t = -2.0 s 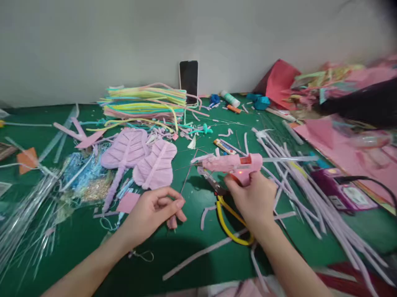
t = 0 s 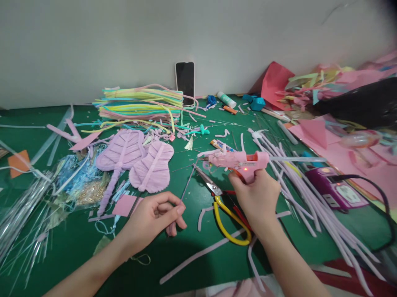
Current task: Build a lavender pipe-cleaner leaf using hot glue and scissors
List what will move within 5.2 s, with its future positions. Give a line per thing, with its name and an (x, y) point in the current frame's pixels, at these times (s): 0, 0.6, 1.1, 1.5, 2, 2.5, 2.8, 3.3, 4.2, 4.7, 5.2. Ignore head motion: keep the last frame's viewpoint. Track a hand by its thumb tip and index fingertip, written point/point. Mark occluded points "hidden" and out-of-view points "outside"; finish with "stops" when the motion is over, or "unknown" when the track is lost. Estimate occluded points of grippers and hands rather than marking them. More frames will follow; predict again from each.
pink hot glue gun: (242, 161) (243, 159) (244, 159) (242, 160) (237, 164) (233, 166) (232, 166) (228, 169) (241, 158) stops
thin lavender wire strip: (188, 181) (188, 182) (188, 182) (188, 182) (187, 181) (186, 180) (185, 179) (184, 179) (176, 172) (194, 162) (194, 170)
lavender pipe-cleaner leaf with green wire stem: (151, 167) (151, 167) (151, 167) (151, 167) (151, 167) (151, 167) (151, 167) (151, 167) (151, 167) (154, 168) (158, 159)
left hand: (186, 206)/(183, 212) (186, 207)/(182, 212) (187, 208)/(183, 213) (187, 208)/(182, 213) (185, 206)/(182, 211) (185, 205)/(182, 210) (184, 205)/(181, 211) (184, 203)/(180, 207) (181, 205)/(173, 215) (141, 172)/(134, 170) (143, 171)/(144, 170)
right hand: (234, 172)/(245, 180) (236, 170)/(245, 177) (236, 170)/(246, 178) (235, 172)/(244, 179) (232, 175)/(243, 183) (229, 176)/(241, 185) (229, 177)/(237, 185) (226, 180)/(236, 189) (180, 206)/(167, 199) (219, 154)/(218, 153) (211, 158)/(210, 159)

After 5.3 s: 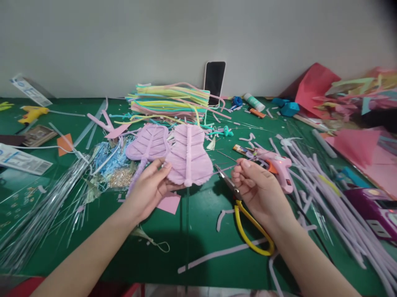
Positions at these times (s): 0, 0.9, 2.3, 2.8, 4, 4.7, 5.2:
thin lavender wire strip: (222, 170) (227, 172) (228, 169) (227, 170) (231, 159) (228, 170) (228, 170)
lavender pipe-cleaner leaf with green wire stem: (189, 155) (195, 156) (199, 159) stops
left hand: (175, 164)/(174, 163) (182, 171)/(183, 161) (182, 172)/(185, 160) (183, 173)/(186, 161) (184, 183)/(180, 160) stops
right hand: (240, 161)/(238, 161) (243, 164)/(240, 164) (240, 162)/(238, 164) (238, 163)/(238, 164) (225, 167)/(220, 166) (234, 163)/(233, 167) (233, 163)/(232, 167)

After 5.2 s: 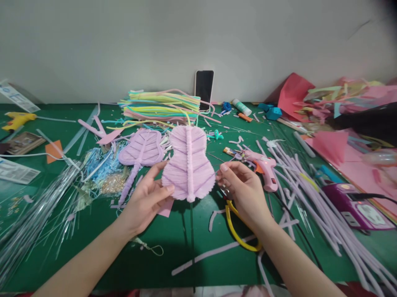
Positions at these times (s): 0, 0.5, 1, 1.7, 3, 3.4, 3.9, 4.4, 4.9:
lavender pipe-cleaner leaf with green wire stem: (189, 163) (189, 163) (190, 163) (190, 164) (191, 165) (192, 165) (184, 170) (181, 171) (181, 171)
left hand: (175, 186)/(171, 165) (175, 185)/(172, 164) (177, 185)/(173, 164) (177, 185)/(172, 163) (180, 188)/(176, 166) (183, 189)/(179, 166) (190, 190)/(174, 164) stops
right hand: (221, 165)/(221, 169) (214, 174)/(212, 172) (208, 178)/(211, 182) (205, 182)/(205, 189) (196, 190)/(199, 194) (194, 191)/(199, 195) (192, 196)/(195, 194) (200, 183)/(203, 190) (203, 180)/(206, 187)

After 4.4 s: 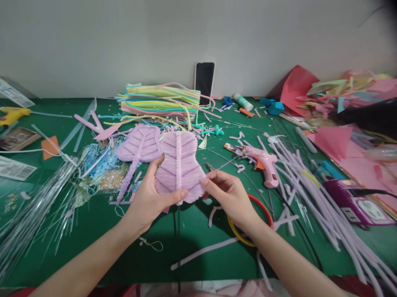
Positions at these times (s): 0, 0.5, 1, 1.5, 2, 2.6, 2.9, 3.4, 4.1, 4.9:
thin lavender wire strip: hidden hidden hidden hidden (216, 162) (210, 146) (211, 145) (212, 143) (215, 149) (214, 158)
lavender pipe-cleaner leaf with green wire stem: (180, 167) (180, 167) (183, 167) (181, 167) (177, 162) (168, 158) (163, 154) (166, 155) (169, 158) (174, 164)
scissors with yellow and red handles: (239, 214) (239, 214) (239, 214) (239, 214) (239, 214) (236, 198) (243, 209) (231, 197) (226, 193) (231, 187)
left hand: (190, 186)/(166, 156) (189, 187)/(168, 157) (190, 186)/(169, 158) (188, 187)/(168, 157) (188, 182)/(167, 156) (175, 175)/(152, 151) (171, 172)/(149, 150) (175, 177)/(152, 151) (178, 180)/(155, 151) (182, 183)/(163, 155)
right hand: (200, 179)/(203, 186) (202, 176)/(205, 184) (189, 190)/(196, 190) (208, 174)/(204, 181) (229, 160)/(230, 175) (237, 213)/(228, 189) (236, 252)/(230, 195) (213, 223)/(228, 188) (214, 202)/(224, 184) (222, 193)/(228, 181)

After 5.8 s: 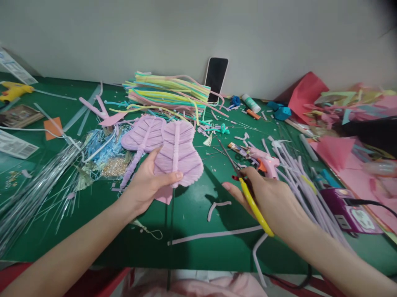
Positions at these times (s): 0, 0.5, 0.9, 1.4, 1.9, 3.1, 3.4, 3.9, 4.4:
pink hot glue gun: (265, 160) (265, 160) (265, 160) (265, 160) (265, 160) (265, 160) (263, 164) (250, 126) (267, 118)
lavender pipe-cleaner leaf with green wire stem: (177, 153) (178, 152) (184, 154) (186, 155) (186, 159) (177, 164) (180, 167) (186, 173) (196, 177)
scissors with yellow and red handles: (242, 177) (223, 169) stops
long lavender pipe-cleaner offcut: (214, 234) (214, 234) (214, 234) (214, 234) (214, 234) (214, 234) (212, 202) (269, 180) (269, 180)
left hand: (186, 175)/(171, 145) (185, 176)/(163, 143) (178, 162)/(173, 147) (181, 161)/(185, 151) (184, 164)/(187, 164) (173, 159)/(174, 159) (175, 161)/(179, 162) (182, 169)/(181, 160) (181, 170)/(184, 163)
right hand: (223, 186)/(238, 180) (210, 166)/(209, 179) (206, 161)/(210, 177) (195, 173)/(196, 179) (193, 178)/(195, 182) (244, 174)/(243, 176) (264, 184)/(272, 190) (250, 148)/(254, 142) (240, 143)/(243, 138)

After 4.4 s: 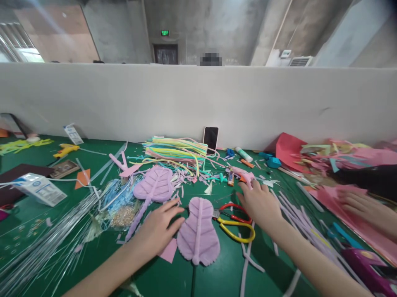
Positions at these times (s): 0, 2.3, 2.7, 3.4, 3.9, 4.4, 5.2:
bundle of pastel pipe cleaners: (177, 148) (181, 141) (172, 185) (189, 198) (185, 196) (151, 175) (151, 176)
single lavender pipe cleaner: hidden hidden hidden (198, 195) (214, 178) hidden hidden
left hand: (185, 220)/(188, 213) (183, 132)/(185, 138) (198, 160)/(196, 160) (215, 170)/(213, 178) (208, 167)/(209, 169) (166, 166)/(167, 157) (163, 172)/(168, 162)
right hand: (240, 192)/(242, 187) (193, 164)/(200, 161) (236, 123)/(226, 134) (245, 135)/(243, 144) (281, 123)/(267, 133) (364, 122)/(342, 132) (240, 175)/(242, 182)

